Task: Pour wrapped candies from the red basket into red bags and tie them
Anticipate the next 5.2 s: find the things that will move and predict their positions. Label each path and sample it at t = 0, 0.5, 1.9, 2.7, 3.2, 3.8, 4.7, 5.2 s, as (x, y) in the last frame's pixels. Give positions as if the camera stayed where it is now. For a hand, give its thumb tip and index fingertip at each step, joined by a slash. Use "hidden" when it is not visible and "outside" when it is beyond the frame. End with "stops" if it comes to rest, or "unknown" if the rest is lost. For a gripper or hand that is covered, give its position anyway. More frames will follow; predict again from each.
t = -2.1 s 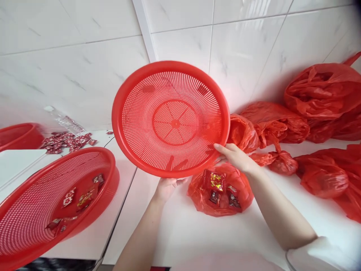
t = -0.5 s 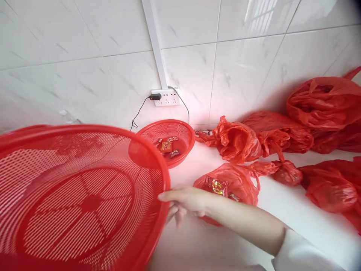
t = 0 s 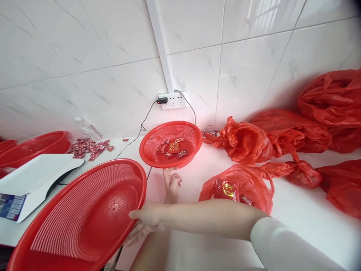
red perforated plastic basket: (85, 215) (87, 190) stops
red plastic bag with candies: (236, 190) (236, 190) (237, 189) (215, 188) (221, 193) (207, 189) (211, 189) (212, 194)
left hand: (178, 178)/(174, 171) (176, 176)/(175, 171) (201, 185)/(199, 191) (230, 187)/(228, 164) (222, 164)/(228, 181) (203, 151)/(218, 151) (199, 164)/(213, 157) (205, 163)/(220, 161)
right hand: (129, 217)/(123, 228) (131, 215)/(124, 212) (272, 146)/(266, 145) (242, 172)/(233, 171) (235, 170)/(227, 164) (243, 195)/(242, 200) (215, 174)/(207, 167) (224, 158)/(223, 163)

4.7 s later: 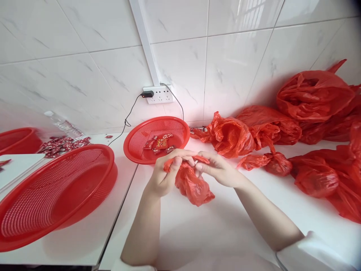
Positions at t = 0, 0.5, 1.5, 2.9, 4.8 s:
red plastic bag with candies: (193, 183) (194, 188) (208, 176) hidden hidden
left hand: (180, 159)/(195, 152) (186, 158)/(202, 156) (181, 160)/(180, 175) (183, 165)/(185, 161) (165, 137)/(166, 125)
right hand: (197, 168)/(190, 162) (206, 152)/(205, 157) (231, 137)/(235, 148) (227, 148)/(228, 149) (220, 139)/(215, 145)

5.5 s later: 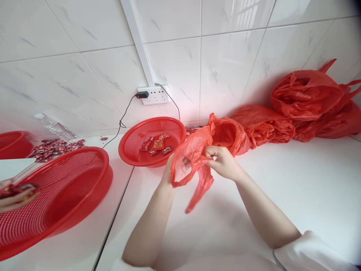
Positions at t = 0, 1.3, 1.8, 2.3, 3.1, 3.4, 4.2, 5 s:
red plastic bag: (193, 160) (197, 162) (198, 173) (199, 183) (193, 181) stops
left hand: (188, 150)/(191, 151) (190, 152)/(192, 162) (196, 161)/(200, 160) (183, 191)/(184, 185) (181, 178)/(172, 183) (180, 192)/(175, 189) (184, 194)/(191, 171) (195, 181)/(187, 166)
right hand: (203, 160)/(216, 162) (216, 157)/(209, 159) (203, 173)/(200, 167) (217, 175)/(219, 177) (210, 177)/(206, 171) (212, 185)/(205, 171) (209, 188)/(197, 170) (200, 175)/(197, 171)

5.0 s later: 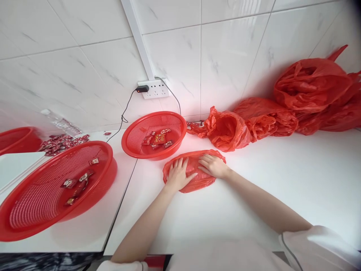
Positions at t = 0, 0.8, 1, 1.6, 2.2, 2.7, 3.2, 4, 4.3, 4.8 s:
red perforated plastic basket: (154, 135) (154, 135) (152, 135) (155, 124) (175, 125) (170, 126) (159, 123) (151, 122) (175, 122) (167, 123)
red plastic bag: (194, 171) (185, 169) stops
red and gold candy packet: (160, 139) (160, 139) (157, 138) (171, 148) (177, 146) (190, 136) (189, 140) (191, 164) stops
red candy packet with black and white label: hidden hidden hidden hidden hidden hidden hidden hidden (180, 148) (186, 142)
dark red candy packet with white logo: hidden hidden hidden (156, 149) (163, 151) (169, 149) (163, 149) (159, 148) (169, 149) (166, 149)
left hand: (195, 173)/(187, 159) (161, 148)/(173, 153) (163, 154)/(167, 152) (170, 162)/(171, 157) (179, 167)/(177, 156) (177, 165)/(176, 161) (172, 163)/(173, 158) (167, 162)/(168, 156) (178, 166)/(176, 158) (173, 164)/(174, 158)
right hand: (199, 168)/(196, 164) (199, 166)/(195, 161) (202, 164)/(197, 160) (201, 162)/(196, 156) (174, 154)/(180, 135) (195, 129)/(192, 132) (193, 132)/(195, 139) (185, 147)/(184, 145) (176, 159)/(174, 150) (186, 140)/(185, 141)

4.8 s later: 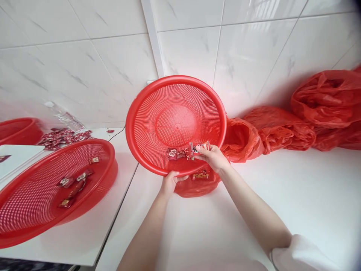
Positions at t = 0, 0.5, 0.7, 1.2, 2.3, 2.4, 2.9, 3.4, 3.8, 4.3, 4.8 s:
red perforated plastic basket: (176, 126) (145, 124) (139, 123) (164, 121) (158, 124) (153, 124) (152, 123) (153, 123) (192, 130) (175, 129) (159, 122)
red candy packet with black and white label: (197, 150) (195, 154) (191, 165) (187, 183) stops
small red and white candy packet: (184, 154) (172, 148) (169, 148) (183, 150) (190, 163) (188, 164) (188, 171) (188, 171) hidden hidden hidden
dark red candy packet with white logo: (173, 154) (159, 153) (156, 152) (169, 153) (165, 155) (163, 154) (162, 154) (161, 153) (184, 163) (196, 152) (198, 165)
left hand: (180, 171)/(181, 164) (166, 166)/(166, 164) (164, 165)/(164, 162) (177, 170)/(178, 164) (170, 167)/(171, 164) (168, 166)/(169, 164) (169, 166)/(169, 164) (170, 167)/(170, 165) (193, 179)/(192, 167) (183, 172)/(184, 166) (174, 169)/(172, 166)
right hand: (197, 147)/(195, 148) (194, 149)/(191, 154) (188, 155)/(188, 162) (191, 154)/(192, 147) (194, 162)/(192, 161) (193, 161)/(192, 162) (199, 159)/(190, 154) (202, 163)/(194, 158) (186, 166)/(180, 158) (193, 152)/(191, 150) (201, 162)/(199, 166)

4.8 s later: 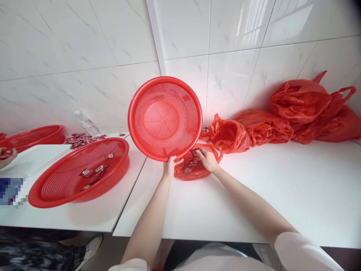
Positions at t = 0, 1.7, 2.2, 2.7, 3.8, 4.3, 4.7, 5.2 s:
red perforated plastic basket: (82, 172) hidden (160, 138) stops
red perforated plastic basket: (165, 119) (63, 189) (82, 191) (81, 180) stops
red plastic bag: (196, 164) (196, 164) (196, 164) (192, 159) (194, 156) stops
right hand: (198, 150)/(196, 155) (142, 163)/(140, 169) (124, 183)/(119, 185) (176, 163)/(170, 166) (223, 147)/(232, 150) unknown

